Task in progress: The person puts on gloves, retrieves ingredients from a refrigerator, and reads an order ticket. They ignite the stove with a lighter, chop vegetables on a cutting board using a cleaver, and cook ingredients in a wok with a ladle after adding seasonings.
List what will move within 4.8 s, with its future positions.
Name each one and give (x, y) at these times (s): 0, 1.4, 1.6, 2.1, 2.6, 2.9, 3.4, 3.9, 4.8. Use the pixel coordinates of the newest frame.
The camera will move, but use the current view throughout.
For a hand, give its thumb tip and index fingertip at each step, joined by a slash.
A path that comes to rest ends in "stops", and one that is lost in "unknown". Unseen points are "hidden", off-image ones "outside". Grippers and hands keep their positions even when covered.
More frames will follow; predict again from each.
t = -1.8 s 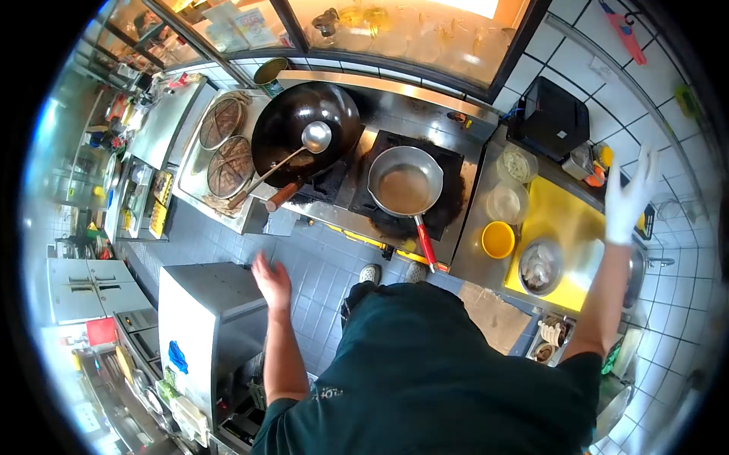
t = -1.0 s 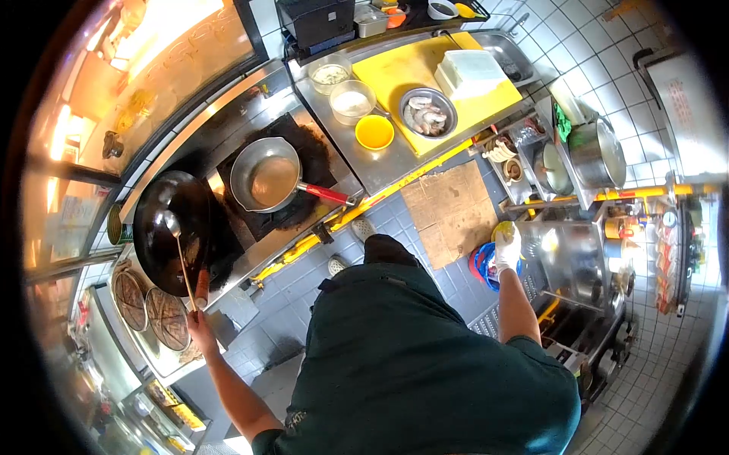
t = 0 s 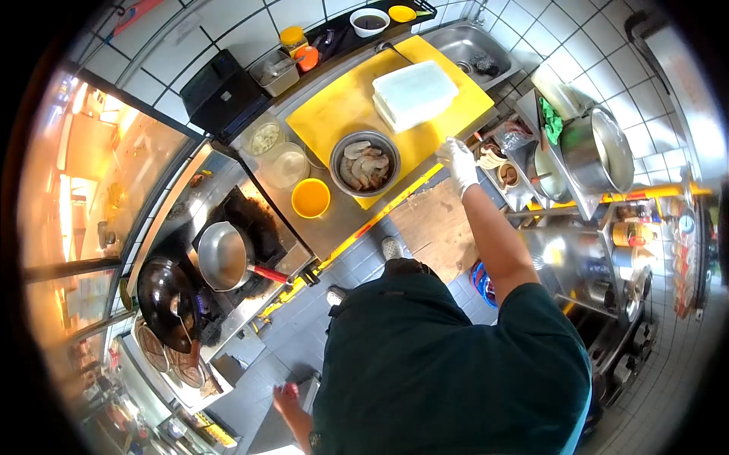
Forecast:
plastic container of chopped greens: (416, 93) (342, 96) (336, 97) (398, 66) (377, 73) stops
plastic container of chopped yellow vegetables: (401, 115) (348, 112) (339, 112) (325, 110) stops
translucent rectangular lid: (416, 89) (340, 95) (334, 97) (396, 68) (375, 75) (375, 67) stops
translucent rectangular lid: hidden hidden hidden (339, 81) (339, 81) (339, 81) (328, 82) (323, 75) (462, 86)
left hand: (271, 384)/(279, 381) (319, 110)/(313, 115) (322, 110)/(319, 112) (388, 73)/(363, 72) (344, 123)/(329, 101) (324, 134)/(319, 106) (313, 130)/(313, 109) (308, 129)/(303, 108) (369, 91)/(363, 75)
right hand: (449, 139)/(444, 138) (377, 73)/(374, 80) (374, 74)/(370, 76) (432, 44)/(425, 49) (405, 56)/(401, 58) (386, 77)/(379, 54) (365, 97)/(350, 73) (366, 95)/(351, 72) (479, 77)/(470, 82)

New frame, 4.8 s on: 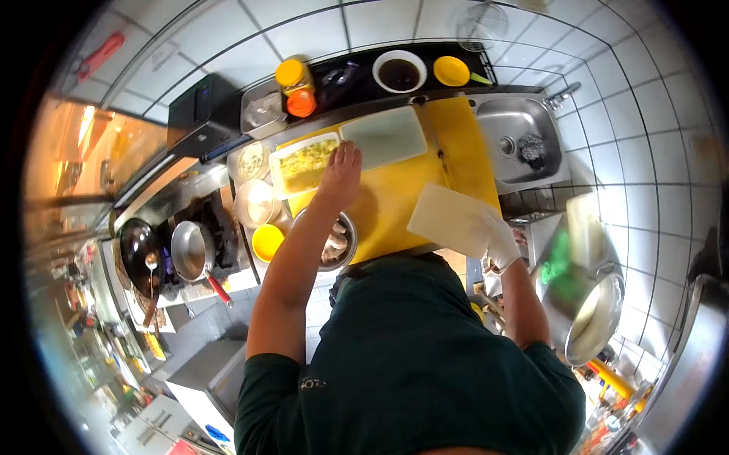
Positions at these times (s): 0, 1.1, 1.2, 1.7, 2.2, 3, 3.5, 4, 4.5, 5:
plastic container of chopped greens: (384, 139) (384, 139) (384, 139) (384, 139) (384, 139) (384, 139) (380, 138) (368, 124) stops
plastic container of chopped yellow vegetables: (306, 164) (306, 164) (306, 164) (306, 164) (306, 164) (306, 164) (304, 154) (297, 142) stops
translucent rectangular lid: (384, 136) (433, 213) (434, 213) (409, 153) hidden hidden hidden hidden hidden hidden
translucent rectangular lid: (452, 220) (437, 199) (440, 204) (421, 166) hidden hidden hidden hidden hidden hidden
steel bowl of shrimp: (331, 241) (331, 241) (331, 241) (331, 241) (331, 241) (331, 241) (314, 211) (314, 191) (313, 215) (313, 216)
left hand: (354, 171)/(357, 149) (389, 230)/(409, 213) (390, 232)/(412, 214) (344, 200)/(348, 180) unknown
right hand: (484, 213)/(473, 208) (469, 199)/(455, 197) (466, 209)/(457, 204) (490, 193)/(465, 173) (471, 213)/(448, 200) (442, 167)/(449, 153) (415, 148)/(419, 140) (404, 131)/(410, 127) (427, 155)/(440, 136) (457, 176)/(466, 161)

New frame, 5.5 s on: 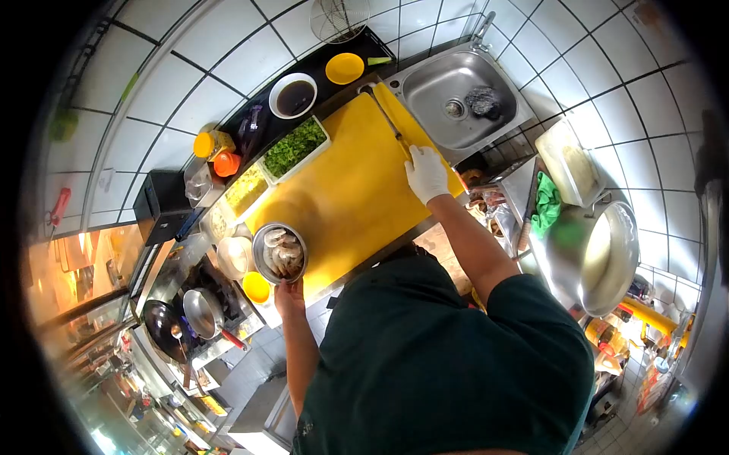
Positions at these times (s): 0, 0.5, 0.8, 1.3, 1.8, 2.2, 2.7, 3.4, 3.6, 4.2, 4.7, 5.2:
cleaver: hidden (545, 193) (545, 193) (545, 191) (544, 193) (547, 184) (484, 141) (299, 193) (302, 213) (271, 222) (275, 215) (291, 210)
green vegetable stalk: (378, 60) (378, 60) (378, 60) (378, 60) (378, 60) (378, 60) (378, 60) (378, 60) (378, 60) (369, 56) (347, 183) (346, 193)
left hand: (282, 279)/(282, 272) (293, 291)/(300, 289) (305, 297)/(314, 292) (305, 284)/(307, 278) (315, 285)/(315, 280) (315, 288)/(315, 282) (336, 258)/(332, 248) (319, 240)/(313, 229) (325, 253)/(322, 245) (325, 259)/(320, 251) (325, 263)/(313, 233) (329, 265)/(326, 232)
right hand: (409, 162)/(415, 151) (438, 168)/(445, 150) (514, 219)/(528, 207) (524, 228)/(540, 215) (528, 233)/(540, 220) (530, 224)/(539, 214) (470, 211)/(487, 181) (367, 168)/(368, 145) (375, 78)/(376, 61) (370, 54)/(370, 53) (345, 190)/(337, 177) (355, 203)/(354, 197)

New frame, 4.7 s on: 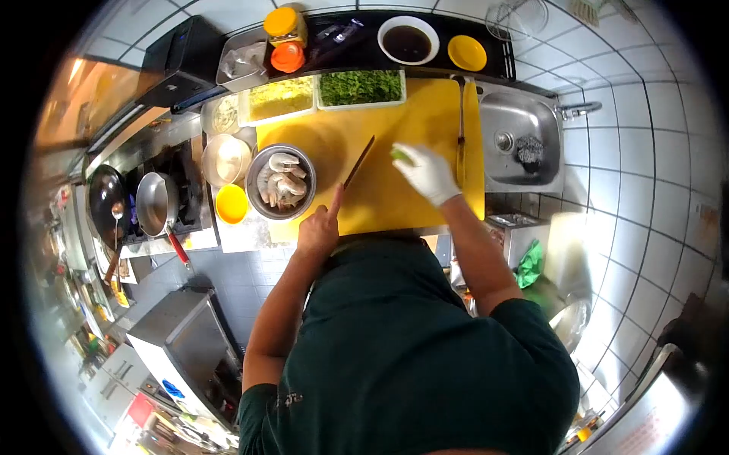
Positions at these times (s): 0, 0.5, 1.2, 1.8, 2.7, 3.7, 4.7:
cleaver: (358, 164) (375, 169) (383, 164) (389, 161) (395, 168) (359, 178) (209, 223)
green vegetable stalk: (401, 156) (391, 164) (387, 162) (387, 160) (387, 161) (387, 157) (225, 171)
left hand: (329, 220)/(337, 185) (335, 226)/(353, 192) (343, 217)/(363, 183) (346, 216)/(367, 183) (347, 221)/(370, 189) (351, 218)/(338, 185) (232, 262)/(206, 235)
right hand: (398, 163)/(398, 145) (397, 180)/(399, 173) (399, 175)/(397, 174) (399, 177)/(398, 175) (408, 184)/(407, 182) (390, 165)/(390, 144) (215, 194)/(202, 178)

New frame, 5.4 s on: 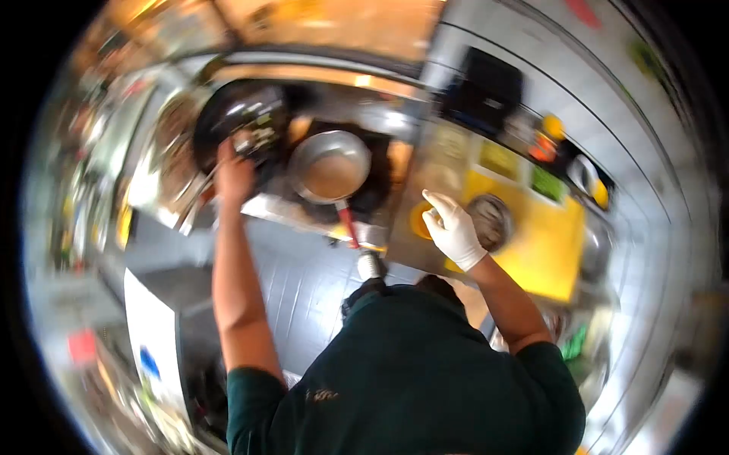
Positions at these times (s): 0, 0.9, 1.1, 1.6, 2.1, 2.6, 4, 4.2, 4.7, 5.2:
cleaver: (251, 134) (258, 148) (284, 178) (284, 226) (188, 136) (207, 149) (172, 311) (172, 308) stops
white bowl of dark sauce: (583, 175) (581, 174) (581, 173) (590, 175) (609, 217) (556, 220) (233, 100) (229, 99) (216, 94) (185, 89)
left hand: (241, 161)/(229, 137) (270, 201)/(249, 175) (301, 229)/(265, 206) (310, 269)/(271, 253) (221, 189)/(191, 168) (218, 179)/(199, 166) (191, 335)/(180, 330) (192, 333)/(180, 328) stops
right hand: (427, 214)/(426, 193) (584, 184)/(588, 185) (581, 188)/(581, 183) (597, 183)/(596, 181) (614, 225)/(611, 223) (564, 227)/(565, 225) (249, 79)/(257, 76) (245, 76)/(253, 73) (235, 68)/(242, 68) (208, 58)/(212, 55)

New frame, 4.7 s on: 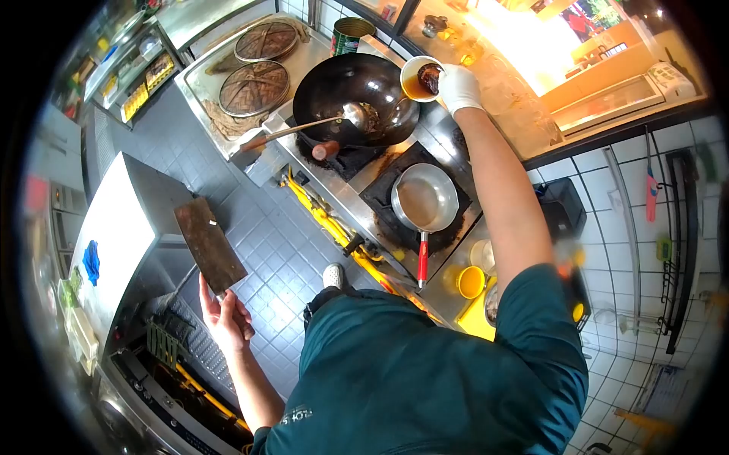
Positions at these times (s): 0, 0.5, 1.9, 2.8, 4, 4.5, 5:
cleaver: (211, 246) (213, 244) (218, 245) (425, 214) (402, 115) (329, 60) (424, 96)
white bowl of dark sauce: (423, 78) (424, 53) (404, 92) (583, 305) (587, 300) stops
left hand: (228, 292)/(204, 274) (231, 291)/(208, 272) (234, 289)/(209, 273) (415, 274)/(396, 238) (390, 181)/(375, 134) (317, 127)/(307, 80) (396, 185)/(389, 126)
right hand: (443, 70)/(441, 73) (447, 46)/(445, 45) (412, 90)/(404, 90) (578, 315)/(575, 319) (540, 224)/(553, 202) (366, 100)/(363, 70) (496, 225)/(516, 203)

